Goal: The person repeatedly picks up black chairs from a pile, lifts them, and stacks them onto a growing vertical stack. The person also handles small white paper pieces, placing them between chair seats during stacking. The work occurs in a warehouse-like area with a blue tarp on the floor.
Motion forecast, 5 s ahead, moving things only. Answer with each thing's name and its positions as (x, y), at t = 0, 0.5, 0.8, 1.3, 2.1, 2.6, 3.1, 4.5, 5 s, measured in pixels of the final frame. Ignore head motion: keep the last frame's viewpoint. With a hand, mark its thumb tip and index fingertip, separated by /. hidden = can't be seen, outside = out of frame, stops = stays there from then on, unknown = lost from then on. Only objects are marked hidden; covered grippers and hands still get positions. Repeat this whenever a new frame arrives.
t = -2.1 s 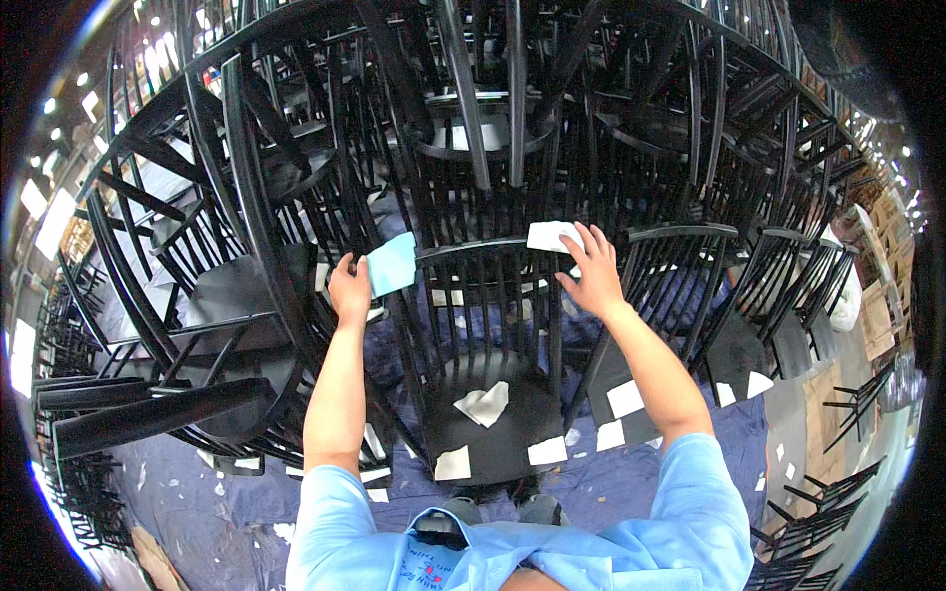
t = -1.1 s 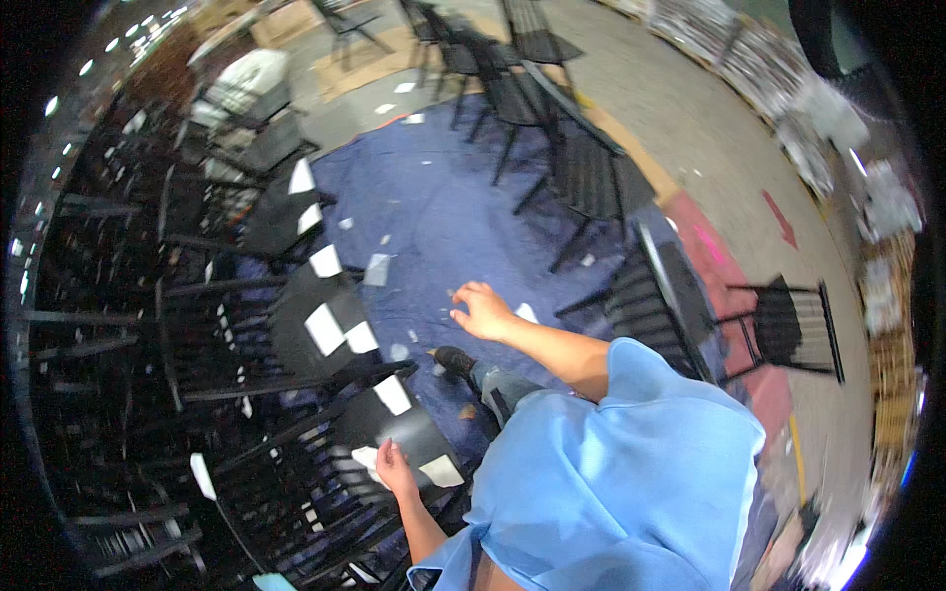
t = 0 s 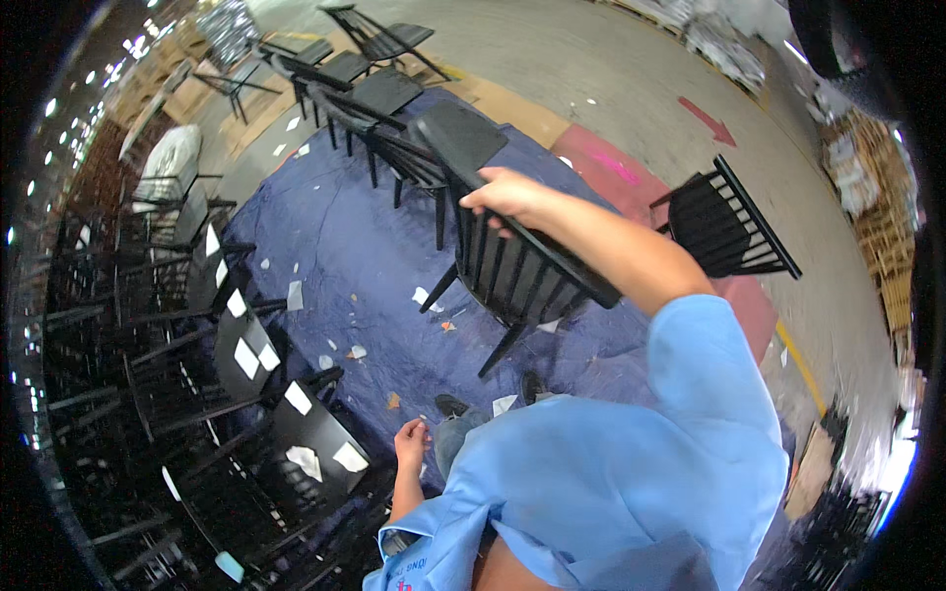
black spindle-back chair: (506, 259) (465, 316) (489, 300) (518, 271) (495, 274) (345, 306) (213, 433) (188, 488) (187, 492)
left hand: (419, 423)/(421, 421) (415, 405)/(418, 404) (454, 394)/(457, 394) (490, 346)/(490, 347) (439, 326)/(438, 333) (272, 300)/(264, 325) (117, 439)/(113, 457) (172, 524)/(175, 537) (173, 527)/(176, 536)
right hand: (461, 206)/(470, 195) (519, 209)/(525, 210) (569, 186)/(572, 192) (603, 179)/(611, 181) (690, 204)/(693, 214) (563, 214)/(553, 227) (375, 336)/(374, 361) (267, 456)/(278, 456) (270, 458)/(280, 458)

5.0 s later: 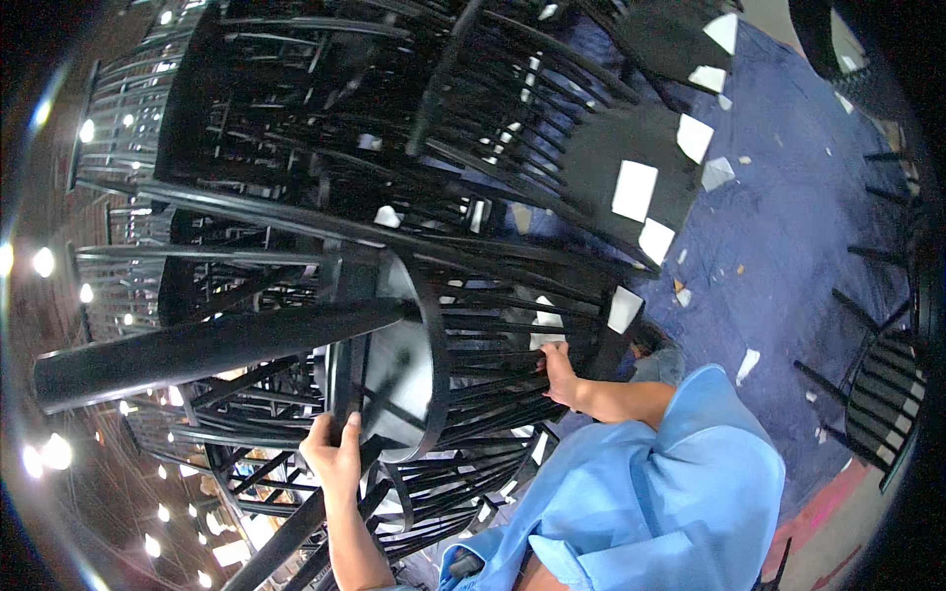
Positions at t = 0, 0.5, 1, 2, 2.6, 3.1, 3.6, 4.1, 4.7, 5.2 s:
black spindle-back chair: (414, 355) (405, 361) (384, 368) (412, 367) (411, 368) (451, 356) (451, 354) (469, 368) (463, 354) (459, 359)
left hand: (353, 417)/(345, 423) (370, 410)/(357, 409) (379, 414)/(365, 412) (401, 410)/(384, 402) (400, 400)/(385, 397) (399, 408)/(385, 406) (439, 444)/(426, 434) (469, 420)/(443, 390) (449, 425)/(436, 384) (448, 425)/(435, 384)
right hand: (541, 348)/(546, 349) (554, 340)/(555, 343) (561, 339)/(555, 354) (574, 345)/(564, 348) (566, 333)/(551, 343) (568, 339)/(563, 343) (615, 365)/(616, 369) (588, 395)/(591, 404) (585, 395)/(590, 397) (579, 401)/(583, 402)

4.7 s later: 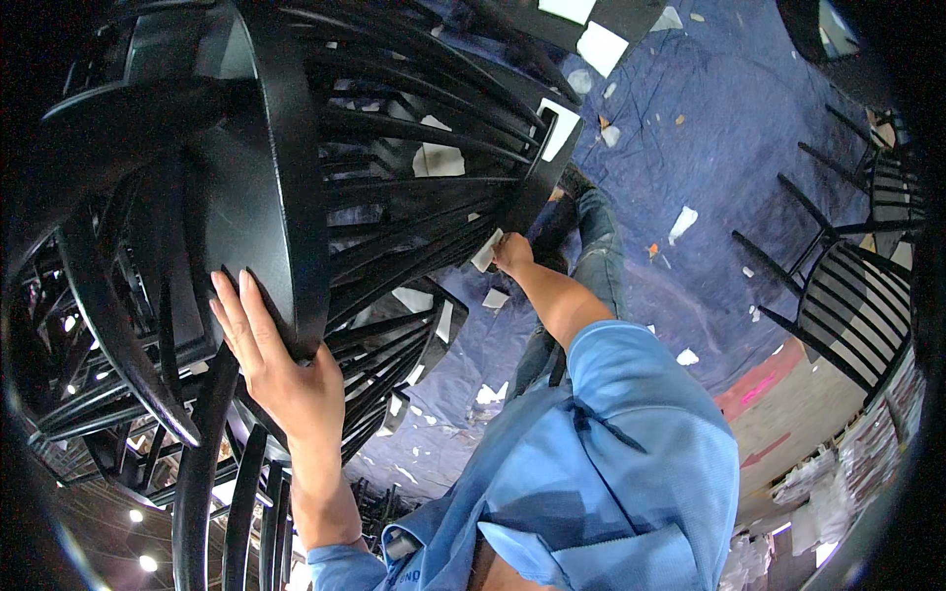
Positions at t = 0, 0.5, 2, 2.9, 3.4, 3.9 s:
black spindle-back chair: (288, 192) (284, 205) (258, 213) (298, 187) (315, 188) (325, 163)
white paper piece: (486, 250) (477, 266) (474, 259) stops
left hand: (296, 339)/(242, 270) (293, 342)/(236, 271) (301, 378)/(279, 367) (250, 338)/(251, 314) (255, 336)/(253, 318) (253, 327)/(252, 309)
right hand: (493, 245)/(499, 248) (484, 253)/(489, 254) (490, 9)/(499, 18) outside outside outside

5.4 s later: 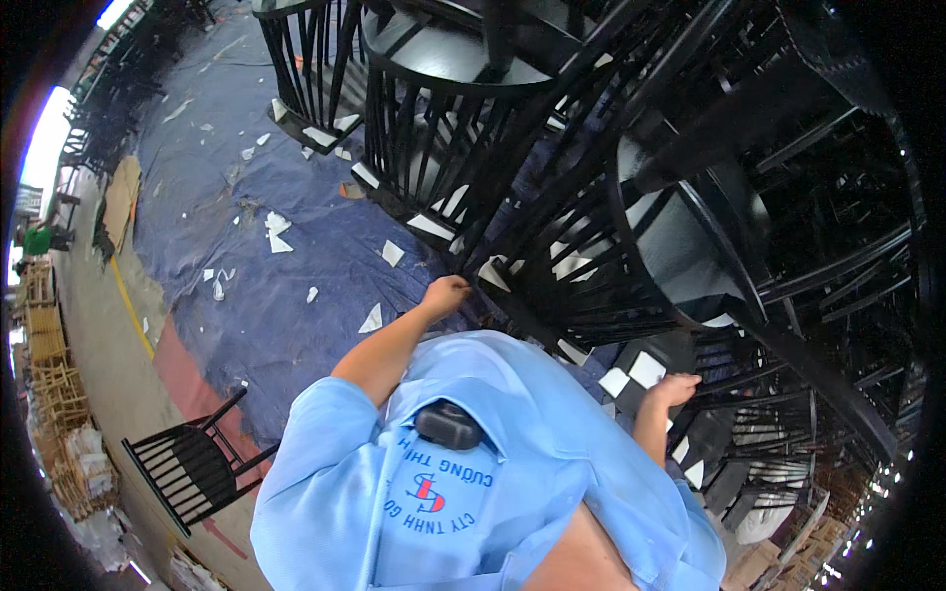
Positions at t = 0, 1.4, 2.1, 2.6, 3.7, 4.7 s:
black spindle-back chair: (192, 465) (192, 465) (192, 465) (181, 466) (224, 442) (260, 423)
left hand: (470, 288)/(466, 286) (234, 270)/(226, 263) (221, 441)/(222, 435) (159, 483)/(175, 475) (208, 415)/(210, 405) (206, 369)/(224, 359)
right hand: (698, 374)/(684, 369) (193, 207)/(188, 242) (165, 395)/(162, 394) (152, 449)/(152, 459) (178, 415)/(181, 417) (207, 468)/(210, 479)

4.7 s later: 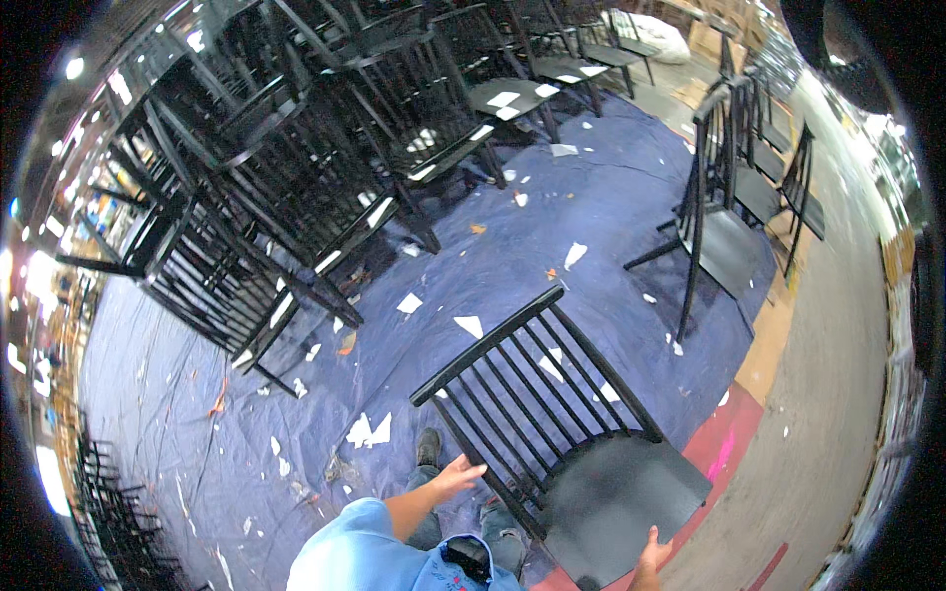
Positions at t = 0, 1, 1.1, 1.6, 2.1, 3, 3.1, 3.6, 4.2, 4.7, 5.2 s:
black spindle-back chair: (584, 458) (613, 320) (626, 317) (362, 215) (99, 162) hidden hidden (79, 164) (107, 140) (117, 133) (130, 129)
left hand: (481, 470)/(476, 454) (492, 441)/(492, 378) (480, 514)/(462, 405) (92, 392)/(72, 352) unknown
right hand: (654, 528)/(672, 530) (655, 473)/(640, 460) (643, 469)/(624, 451) (468, 447)/(443, 415) (82, 408)/(69, 321) unknown

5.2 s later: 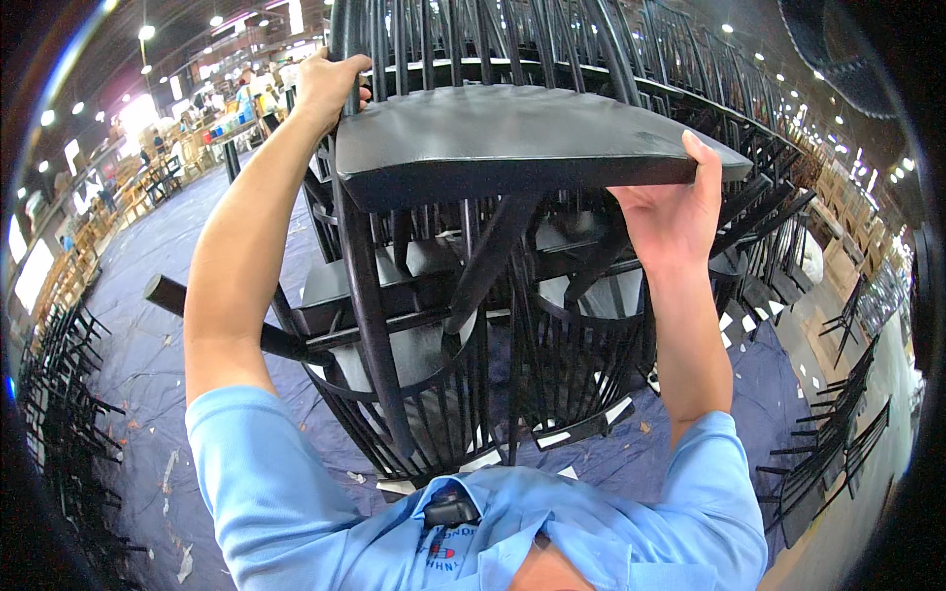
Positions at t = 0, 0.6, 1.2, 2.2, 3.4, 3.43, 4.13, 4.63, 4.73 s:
black spindle-back chair: (510, 148) (507, 154) (516, 168) (523, 174) hidden hidden hidden hidden hidden
left hand: (370, 60)/(357, 61) (372, 65)/(358, 64) (375, 65)/(359, 65) (374, 62)/(359, 66) (642, 528)/(672, 500) (642, 546)/(670, 519) (574, 522)/(568, 522) (691, 513)/(686, 513) (707, 500)/(702, 500)
right hand: (695, 135)/(648, 118) (685, 144)/(646, 126) (691, 156)/(656, 140) (703, 152)/(644, 133) (609, 481)/(578, 470) (633, 491)/(602, 468) outside outside outside

